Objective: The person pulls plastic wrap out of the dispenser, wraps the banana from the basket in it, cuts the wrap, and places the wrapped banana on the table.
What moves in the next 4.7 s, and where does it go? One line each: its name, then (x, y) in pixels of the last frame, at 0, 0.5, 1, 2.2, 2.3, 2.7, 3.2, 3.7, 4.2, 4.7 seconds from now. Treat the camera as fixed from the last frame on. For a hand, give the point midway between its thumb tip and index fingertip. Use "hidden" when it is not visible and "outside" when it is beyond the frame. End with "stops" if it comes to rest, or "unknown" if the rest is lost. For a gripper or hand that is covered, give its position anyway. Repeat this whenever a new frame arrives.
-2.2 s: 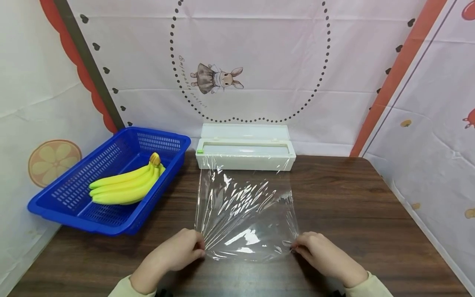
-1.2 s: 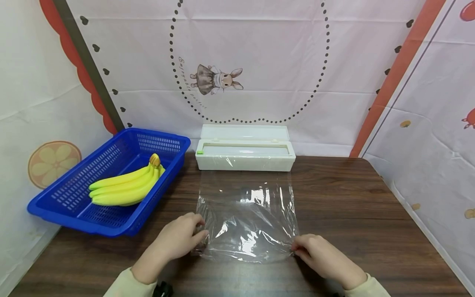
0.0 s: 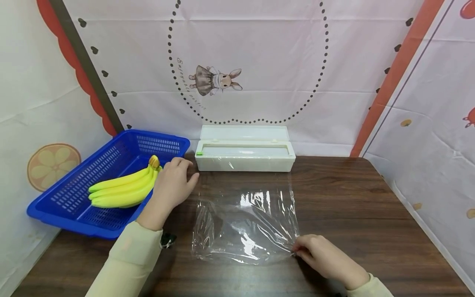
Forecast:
bunch of yellow bananas: (128, 188) (128, 188) (128, 188) (127, 189) (126, 189) (125, 189) (124, 189) (122, 190) (122, 188) (152, 172)
left hand: (191, 170) (187, 157) (182, 150) (165, 148) (164, 149) (161, 154) (158, 159) (152, 159) (146, 152) (143, 148)

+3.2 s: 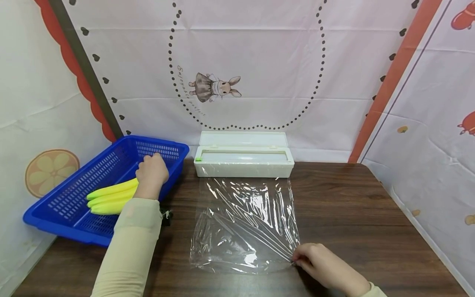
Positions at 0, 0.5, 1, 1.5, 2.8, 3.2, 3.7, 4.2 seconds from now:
bunch of yellow bananas: (122, 196) (120, 196) (120, 195) (151, 178) (154, 168) (157, 166) (160, 164) (164, 162)
left hand: (157, 165) (151, 165) (145, 158) (142, 154) (142, 139) (145, 136) (149, 134) (153, 131)

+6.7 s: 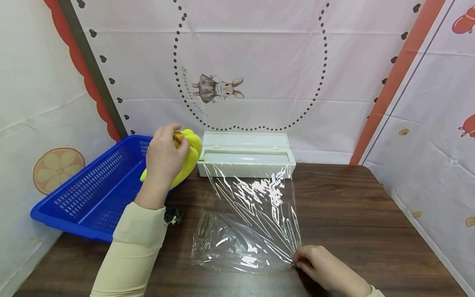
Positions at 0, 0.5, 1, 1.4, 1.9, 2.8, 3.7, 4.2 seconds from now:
bunch of yellow bananas: (186, 162) (189, 164) (194, 166) (198, 167) (204, 170) (214, 175) (225, 184) (232, 189)
left hand: (178, 133) (182, 135) (188, 138) (192, 139) (199, 141) (211, 148) (227, 157) (237, 163)

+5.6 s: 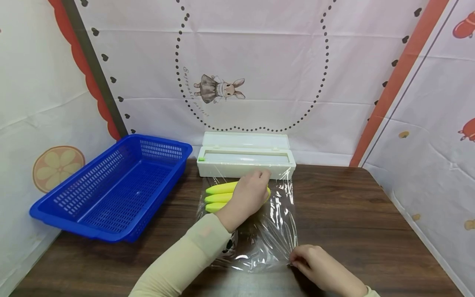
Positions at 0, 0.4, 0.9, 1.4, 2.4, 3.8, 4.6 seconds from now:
bunch of yellow bananas: (231, 197) (237, 195) (241, 194) (242, 192) stops
clear plastic wrap sheet: (252, 223) (256, 225) (259, 228) (259, 227) (261, 230) (266, 223) (258, 221)
left hand: (262, 184) (270, 189) (275, 191) (276, 184) (268, 194) (257, 215) (249, 225)

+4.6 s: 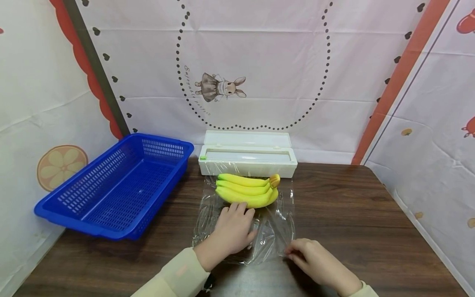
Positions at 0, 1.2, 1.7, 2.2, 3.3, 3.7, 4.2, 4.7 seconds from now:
clear plastic wrap sheet: (259, 219) (247, 218) (247, 218) (246, 217) (248, 214) stops
left hand: (250, 223) (232, 246) (212, 258) (199, 257) (200, 250) (200, 246) (197, 243) (194, 243)
right hand: (286, 258) (285, 258) (286, 257) (289, 256) (297, 247) (296, 247) (297, 247) (300, 244)

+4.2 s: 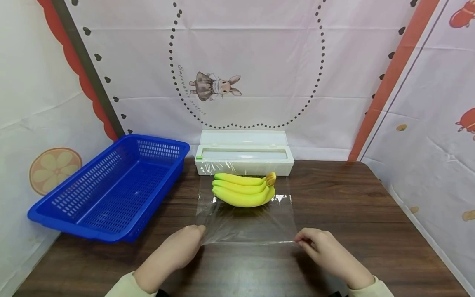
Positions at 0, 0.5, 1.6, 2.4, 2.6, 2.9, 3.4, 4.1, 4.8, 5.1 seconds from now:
clear plastic wrap sheet: (245, 211) (245, 211) (246, 200) (245, 190) stops
left hand: (194, 243) (191, 243) (192, 214) (195, 186) (196, 183) (197, 179) (200, 181) (207, 189) (203, 188) (201, 184)
right hand: (295, 245) (297, 242) (301, 219) (296, 186) (293, 180) (290, 174) (284, 173) (278, 182) (285, 181) (288, 177)

